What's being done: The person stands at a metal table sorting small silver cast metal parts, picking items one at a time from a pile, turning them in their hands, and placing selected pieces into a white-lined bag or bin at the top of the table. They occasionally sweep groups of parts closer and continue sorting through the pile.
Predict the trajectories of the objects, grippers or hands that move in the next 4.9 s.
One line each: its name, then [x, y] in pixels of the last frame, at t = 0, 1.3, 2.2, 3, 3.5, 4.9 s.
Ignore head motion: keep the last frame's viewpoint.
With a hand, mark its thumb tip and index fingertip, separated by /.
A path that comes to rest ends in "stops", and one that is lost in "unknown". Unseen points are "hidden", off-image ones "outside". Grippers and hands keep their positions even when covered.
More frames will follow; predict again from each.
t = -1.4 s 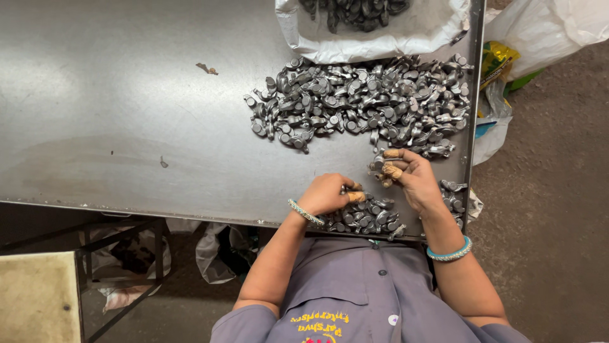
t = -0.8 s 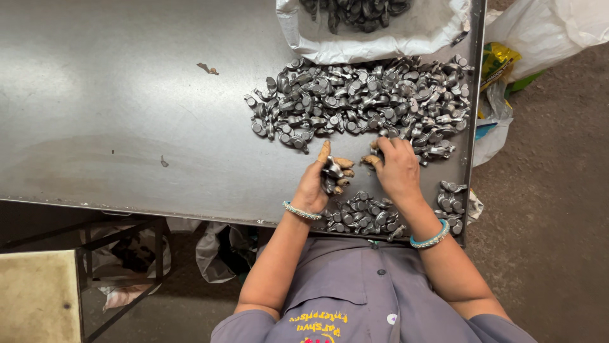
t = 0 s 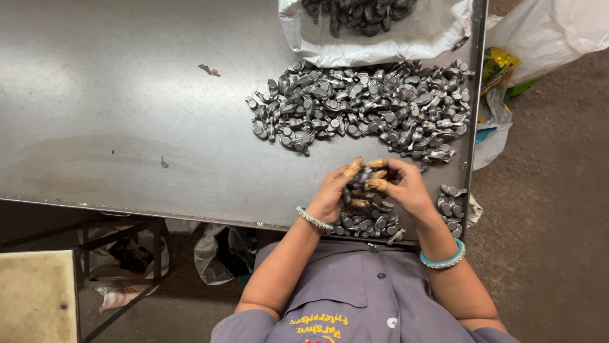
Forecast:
handful of silver metal parts: hidden hidden [339, 180] [338, 174] [352, 185] [327, 179]
small silver cast part: hidden hidden [359, 158] [378, 171] [392, 166] hidden
left hand: [354, 164]/[366, 167] [322, 163]/[316, 139] [344, 162]/[349, 159] [348, 171]/[343, 151] [353, 163]/[361, 167] [335, 169]/[339, 155]
right hand: [374, 182]/[371, 166] [395, 167]/[384, 159] [370, 169]/[363, 142] [381, 177]/[384, 163] [400, 164]/[389, 162] [386, 205]/[376, 196]

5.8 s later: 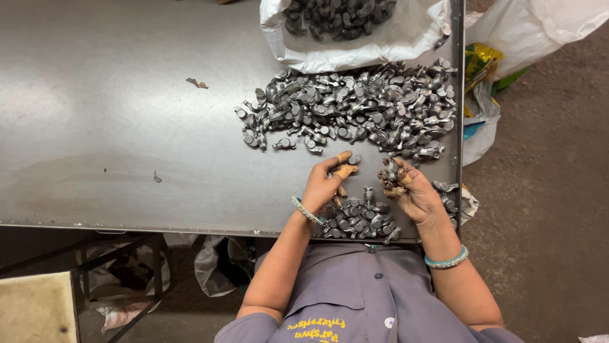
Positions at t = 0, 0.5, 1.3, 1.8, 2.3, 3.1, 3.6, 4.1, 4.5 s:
handful of silver metal parts: hidden hidden hidden hidden hidden hidden [328, 181] [326, 171] [341, 182]
small silver cast part: hidden hidden hidden hidden [346, 157] [383, 169] hidden hidden hidden
left hand: [348, 171]/[351, 156] [338, 159]/[355, 171] [332, 154]/[346, 169] [362, 27]/outside [283, 154]/[255, 126] [350, 168]/[340, 157] [327, 163]/[335, 166] [338, 165]/[331, 153] [340, 165]/[347, 166]
right hand: [400, 171]/[391, 159] [369, 176]/[367, 160] [381, 158]/[365, 150] [365, 89]/[372, 69] [348, 170]/[350, 153] [391, 171]/[380, 163] [360, 166]/[345, 148] [389, 170]/[383, 163] [385, 167]/[375, 162]

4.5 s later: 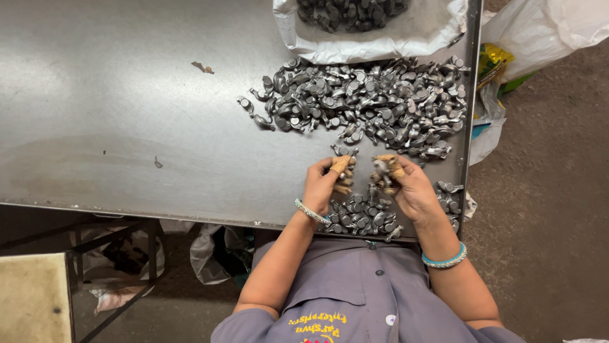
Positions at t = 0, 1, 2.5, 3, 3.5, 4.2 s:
handful of silver metal parts: [344, 177] [330, 170] [345, 172] [322, 159] [326, 154] [341, 175]
left hand: [343, 160]/[350, 161] [343, 160]/[343, 150] [340, 151]/[354, 154] [339, 152]/[337, 144] [339, 145]/[334, 132] [340, 149]/[354, 153]
right hand: [389, 165]/[379, 158] [397, 170]/[387, 158] [375, 156]/[362, 152] [362, 181]/[362, 172] [357, 170]/[362, 152] [376, 175]/[376, 154]

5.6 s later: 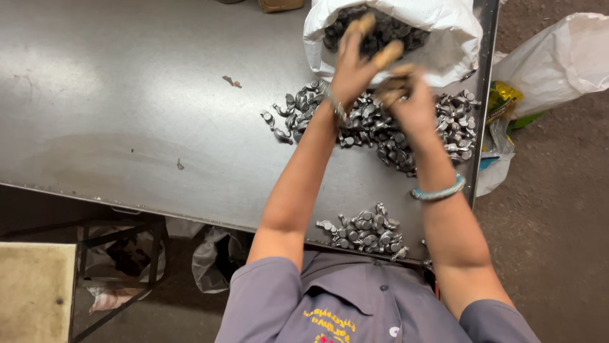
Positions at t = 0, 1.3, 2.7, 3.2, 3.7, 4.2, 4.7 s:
small silver cast part: hidden hidden hidden hidden [382, 184] [395, 183] hidden
left hand: [401, 42]/[374, 4] [349, 174]/[340, 162] [355, 178]/[354, 173] [351, 176]/[357, 175] [364, 194]/[365, 184] [357, 172]/[368, 180] [345, 176]/[352, 172]
right hand: [376, 94]/[387, 71] [395, 175]/[382, 171] [405, 175]/[393, 170] [378, 179]/[378, 161] [385, 192]/[388, 178] [403, 186]/[393, 177] [378, 192]/[373, 174]

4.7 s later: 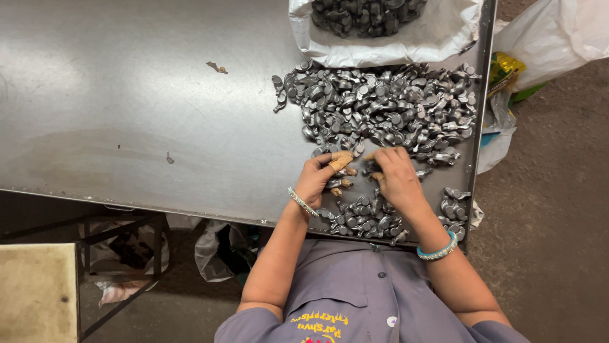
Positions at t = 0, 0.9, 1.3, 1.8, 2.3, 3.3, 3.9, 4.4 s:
handful of silver metal parts: [337, 178] [352, 181] [331, 171] [338, 177] [356, 183] hidden hidden hidden
small silver cast part: hidden hidden hidden hidden hidden [371, 149] [372, 162] hidden
left hand: [342, 161]/[349, 156] [351, 151]/[370, 163] [327, 149]/[337, 148] [339, 151]/[352, 162] [354, 160]/[368, 166] [369, 165]/[361, 139] [362, 156]/[366, 162] [328, 164]/[308, 151]
right hand: [376, 175]/[371, 157] [394, 167]/[384, 158] [374, 172]/[367, 155] [408, 166]/[396, 151] [378, 176]/[375, 160] [386, 149]/[385, 139] [386, 160]/[381, 156] [376, 144]/[372, 126]

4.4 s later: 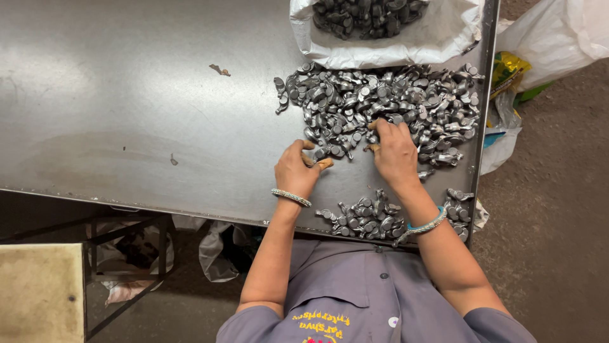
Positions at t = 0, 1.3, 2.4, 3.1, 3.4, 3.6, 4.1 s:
handful of silver metal parts: hidden [330, 169] [334, 180] [338, 175] [324, 172] [330, 174] [356, 180]
left hand: [331, 165]/[310, 153] [341, 159]/[341, 154] [347, 173]/[351, 166] [338, 148]/[354, 157] [324, 147]/[336, 151] [332, 148]/[343, 151] [363, 154]/[373, 157]
right hand: [378, 145]/[374, 127] [381, 165]/[379, 150] [389, 167]/[389, 154] [368, 168]/[373, 147] [361, 165]/[372, 150] [388, 155]/[380, 151] [376, 163]/[380, 154]

